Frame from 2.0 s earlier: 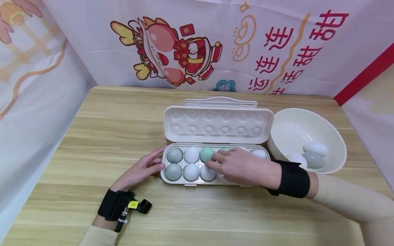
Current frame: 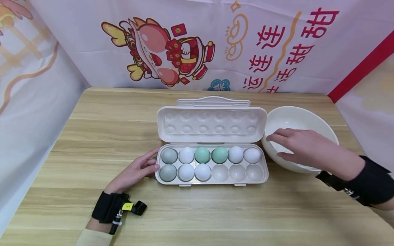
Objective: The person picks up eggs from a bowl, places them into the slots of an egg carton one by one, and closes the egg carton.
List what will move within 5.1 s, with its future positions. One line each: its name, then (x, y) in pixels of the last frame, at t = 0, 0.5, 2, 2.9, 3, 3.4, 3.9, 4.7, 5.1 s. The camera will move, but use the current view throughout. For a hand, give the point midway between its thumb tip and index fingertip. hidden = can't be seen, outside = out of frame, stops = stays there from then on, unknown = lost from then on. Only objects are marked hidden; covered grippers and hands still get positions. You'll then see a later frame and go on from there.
white egg: (308, 146) (308, 146) (308, 146) (307, 144) (307, 144) (304, 141) (301, 139) (289, 138) (279, 143)
right hand: (270, 149) (280, 145) (298, 142) (298, 145) (297, 145) (293, 144) (291, 141) (281, 143) (272, 147)

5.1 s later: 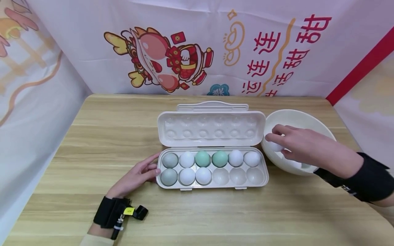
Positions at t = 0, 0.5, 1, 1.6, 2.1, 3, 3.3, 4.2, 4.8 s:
white egg: (277, 144) (262, 150) (234, 163) (221, 175) stops
right hand: (271, 149) (257, 155) (230, 164) (218, 173) (220, 174) (224, 172) (235, 165) (284, 154) (285, 156)

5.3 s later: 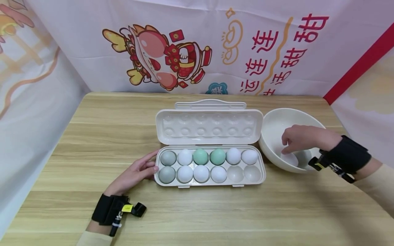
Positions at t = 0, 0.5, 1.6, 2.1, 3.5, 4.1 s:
white egg: (289, 159) (289, 159) (284, 150) (286, 147) (238, 170) (235, 173)
right hand: (280, 151) (278, 154) (279, 151) (280, 150) (237, 171) (235, 173)

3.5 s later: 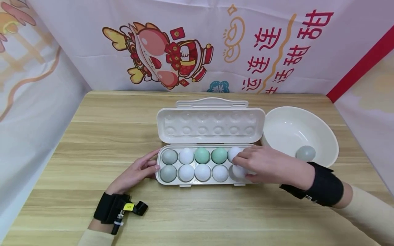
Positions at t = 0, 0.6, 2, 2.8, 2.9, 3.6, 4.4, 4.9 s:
right hand: (239, 171) (237, 172) (238, 169) (249, 158) (250, 157) (264, 152) (279, 147) (287, 145)

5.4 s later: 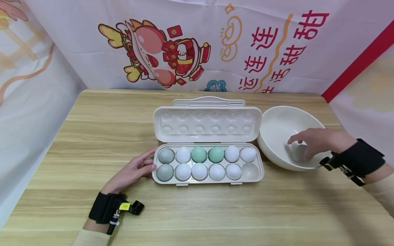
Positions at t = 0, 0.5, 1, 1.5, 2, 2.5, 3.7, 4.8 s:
grey egg: (300, 153) (300, 153) (299, 152) (299, 150) (294, 146) (289, 142) (282, 148) (256, 165)

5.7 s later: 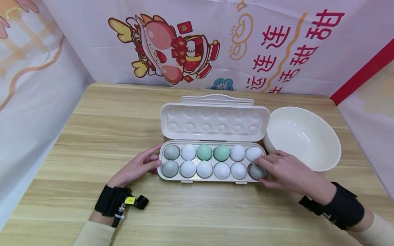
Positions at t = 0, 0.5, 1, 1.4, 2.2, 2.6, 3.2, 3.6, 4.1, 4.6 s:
right hand: (254, 172) (254, 172) (253, 171) (260, 172) (264, 174) (261, 170) (259, 167) stops

